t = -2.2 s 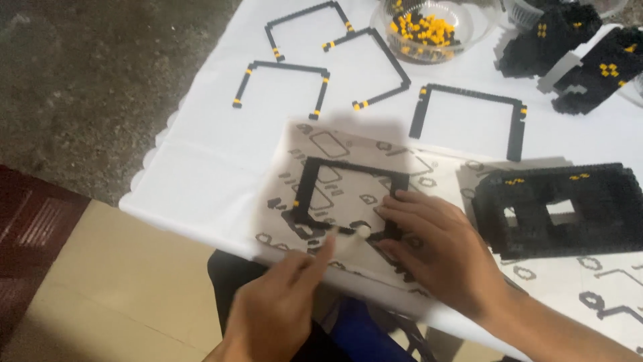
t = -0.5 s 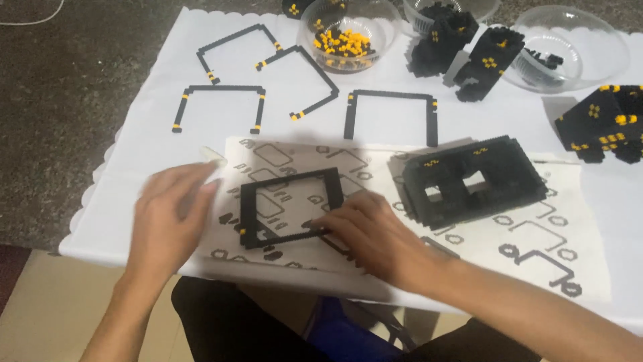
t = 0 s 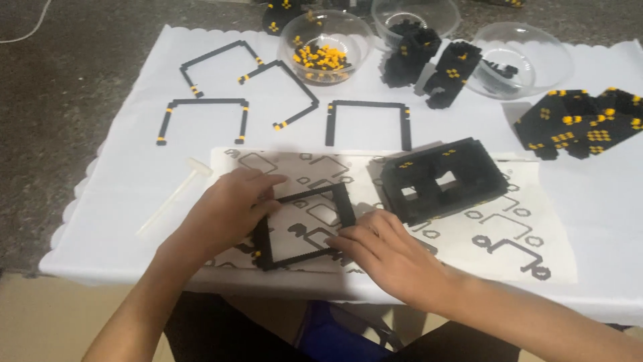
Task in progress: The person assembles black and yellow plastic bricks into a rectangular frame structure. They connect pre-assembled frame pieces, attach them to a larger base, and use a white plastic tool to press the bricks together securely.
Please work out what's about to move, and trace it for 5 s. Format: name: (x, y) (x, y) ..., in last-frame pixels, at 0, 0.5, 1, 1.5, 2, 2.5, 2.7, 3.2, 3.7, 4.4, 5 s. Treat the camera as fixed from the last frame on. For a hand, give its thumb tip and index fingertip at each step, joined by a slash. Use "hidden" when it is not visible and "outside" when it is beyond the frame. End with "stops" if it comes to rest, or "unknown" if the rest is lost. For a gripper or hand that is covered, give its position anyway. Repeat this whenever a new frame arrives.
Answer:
black rectangular brick frame with two yellow studs: (304, 226) (283, 122) (348, 81) (317, 118) (285, 204) stops
small white plastic mallet: (179, 190) (179, 190) (179, 190) (179, 190) (179, 190) (158, 167) (194, 146) (256, 128) (188, 164) (230, 239) (216, 243)
black brick base with two square holes: (442, 182) (444, 182) (421, 186) (416, 183) stops
left hand: (273, 205)/(284, 180) (233, 111)/(246, 118) (302, 71)/(313, 59) (286, 85)/(299, 78) (212, 191)/(203, 168) (158, 189)/(161, 175) (184, 187)/(201, 171) (251, 173)/(262, 138) (190, 212)/(191, 177) (206, 286)/(225, 240) (197, 286)/(214, 247)
right hand: (351, 244)/(333, 233) (483, 185)/(500, 154) (444, 213)/(479, 184) (407, 125)/(403, 113) (300, 282)/(284, 250) (305, 263)/(290, 226) (308, 262)/(292, 227) (308, 264)/(295, 225) (308, 263)/(295, 226) (308, 269)/(294, 231) (310, 268)/(295, 232)

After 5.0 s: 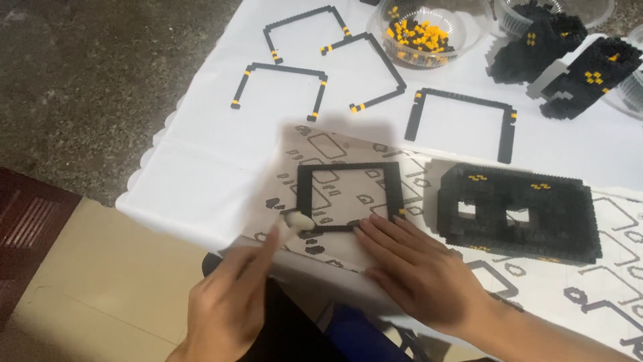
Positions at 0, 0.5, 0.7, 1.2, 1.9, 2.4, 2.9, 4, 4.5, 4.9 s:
black rectangular brick frame with two yellow studs: (350, 197) (355, 210) (353, 210) (344, 196) (455, 111) (442, 94) (433, 36) (522, 111) (517, 133) (536, 154)
small white plastic mallet: (282, 234) (233, 154) (241, 156) (238, 161) (233, 168) stops
left hand: (250, 264)/(274, 231) (210, 177)/(233, 144) (235, 167)/(242, 143) (309, 120)/(328, 130) (432, 32)/(481, 60) (433, 65)/(448, 43) (410, 49)/outside (455, 89)/(459, 82) (463, 117)/(478, 90) (479, 138)/(491, 117)
right hand: (367, 275)/(359, 233) (392, 267)/(362, 235) (388, 258)/(360, 227) (403, 214)/(384, 187) (540, 141)/(517, 129) (626, 87)/(618, 58) (528, 127)/(494, 98) (592, 170)/(603, 133) (604, 186)/(597, 140) outside

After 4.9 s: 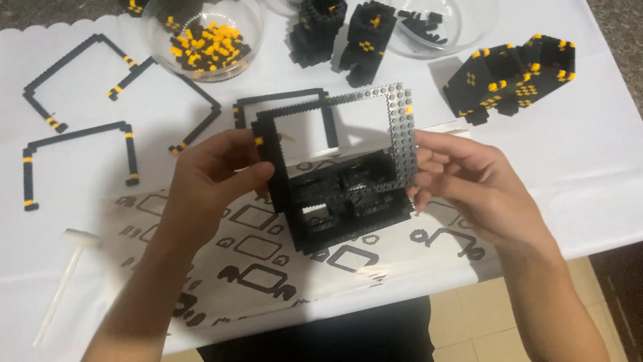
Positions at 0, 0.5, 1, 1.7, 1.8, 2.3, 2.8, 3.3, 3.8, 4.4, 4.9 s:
black rectangular brick frame with two yellow studs: (337, 148) (338, 148) (348, 183) (344, 192) (345, 192) (346, 195) (346, 196) (345, 190) (351, 196) (349, 190) (347, 194)
left hand: (269, 170)/(275, 142) (274, 172)/(276, 145) (292, 190)/(294, 156) (290, 196)/(288, 164) (291, 197)/(286, 168) (293, 200)/(289, 176) (290, 201)/(286, 177) (285, 195)/(282, 170) (290, 201)/(286, 176) (290, 197)/(285, 169) (289, 203)/(284, 175)
right hand: (424, 188)/(408, 138) (426, 189)/(408, 153) (427, 200)/(417, 180) (422, 209)/(414, 177) (419, 202)/(416, 174) (417, 200)/(414, 170) (418, 202)/(416, 172) (417, 189)/(415, 158) (424, 203)/(419, 166) stops

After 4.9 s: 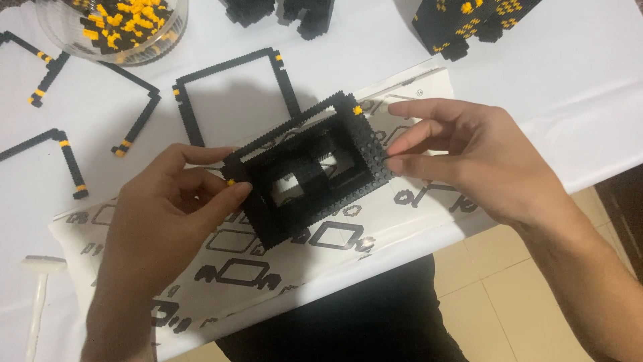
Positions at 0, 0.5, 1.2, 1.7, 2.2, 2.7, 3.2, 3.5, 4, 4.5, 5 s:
black rectangular brick frame with two yellow studs: (307, 170) (308, 175) (308, 173) (310, 174) (311, 174) (301, 170) (294, 164) (293, 167) (299, 172) (323, 166) (322, 166)
small white plastic mallet: (38, 310) (38, 310) (38, 310) (38, 310) (38, 310) (38, 310) (38, 310) (38, 310) (26, 320) outside (16, 315)
black brick base with two square holes: (309, 184) (309, 184) (309, 184) (309, 184) (309, 184) (304, 176) (297, 172) (296, 173) (303, 177) (325, 172) (323, 171)
left hand: (243, 192)/(232, 161) (249, 192)/(239, 165) (245, 194)/(236, 160) (249, 193)/(238, 165) (246, 188)/(239, 159) (233, 177)/(224, 145) (147, 246)/(134, 215) (43, 322)/(3, 300) (24, 353)/outside outside (40, 347)/(48, 324)
right hand: (395, 167)/(388, 118) (392, 172)/(382, 124) (395, 170)/(383, 131) (392, 169)/(379, 134) (396, 170)/(377, 133) (381, 178)/(357, 135) (368, 180)/(346, 134) (359, 177)/(344, 136) (358, 183)/(346, 137) (384, 179)/(368, 135) (379, 114)/(362, 116)

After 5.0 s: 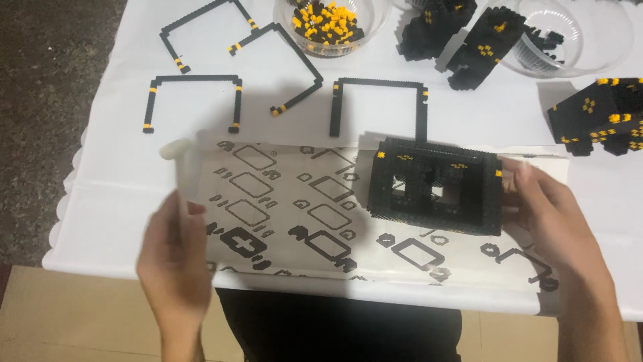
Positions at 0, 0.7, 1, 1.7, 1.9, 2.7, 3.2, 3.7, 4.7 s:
black rectangular brick frame with two yellow studs: (436, 188) (432, 188) (434, 188) (432, 189) (431, 189) (405, 193) stops
small white plastic mallet: (182, 189) (406, 267) (423, 257) (466, 249) (466, 246) (427, 249) (450, 237) (457, 218) (449, 211)
black brick base with two square holes: (431, 193) (429, 195) (432, 193) (431, 194) (430, 194) (406, 198) stops
left hand: (190, 219)/(199, 206) (380, 294)/(398, 258) (400, 288)/(413, 251) (405, 279)/(454, 242) (405, 274)/(454, 237) (373, 284)/(413, 247) (398, 273)/(434, 235) (394, 251)/(453, 208) (397, 243)/(443, 202)
right hand: (521, 164)/(490, 162) (491, 209)/(475, 200) (497, 210)/(471, 199) (497, 204)/(483, 214) (501, 205)/(479, 197) (473, 228)/(468, 205) (471, 232)/(461, 205) (463, 241)/(453, 225) (474, 223)/(458, 219)

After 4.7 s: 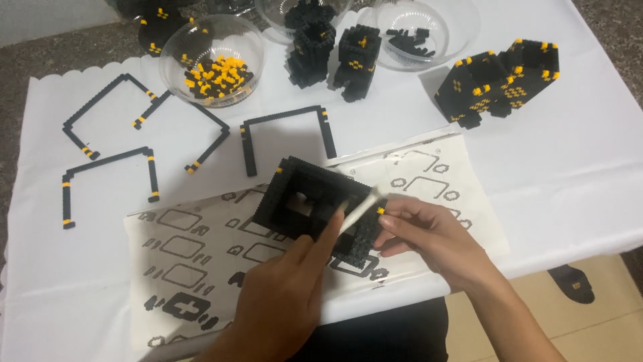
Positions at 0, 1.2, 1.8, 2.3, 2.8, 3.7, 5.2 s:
black rectangular brick frame with two yellow studs: (320, 211) (320, 212) (318, 206) (313, 201) (327, 198) stops
small white plastic mallet: (351, 219) (356, 240) (326, 236) (319, 233) (327, 247) (318, 244) (286, 249)
left hand: (314, 263)/(336, 215) (305, 291)/(339, 241) (293, 277)/(311, 235) (291, 279)/(308, 229) (276, 292)/(303, 254) (275, 291)/(297, 251) (243, 298)/(264, 255)
right hand: (383, 221)/(372, 220) (389, 256)/(378, 209) (381, 245)/(372, 198) (345, 266)/(376, 179) (346, 245)/(385, 167) (358, 243)/(353, 228) (336, 239)/(328, 228)

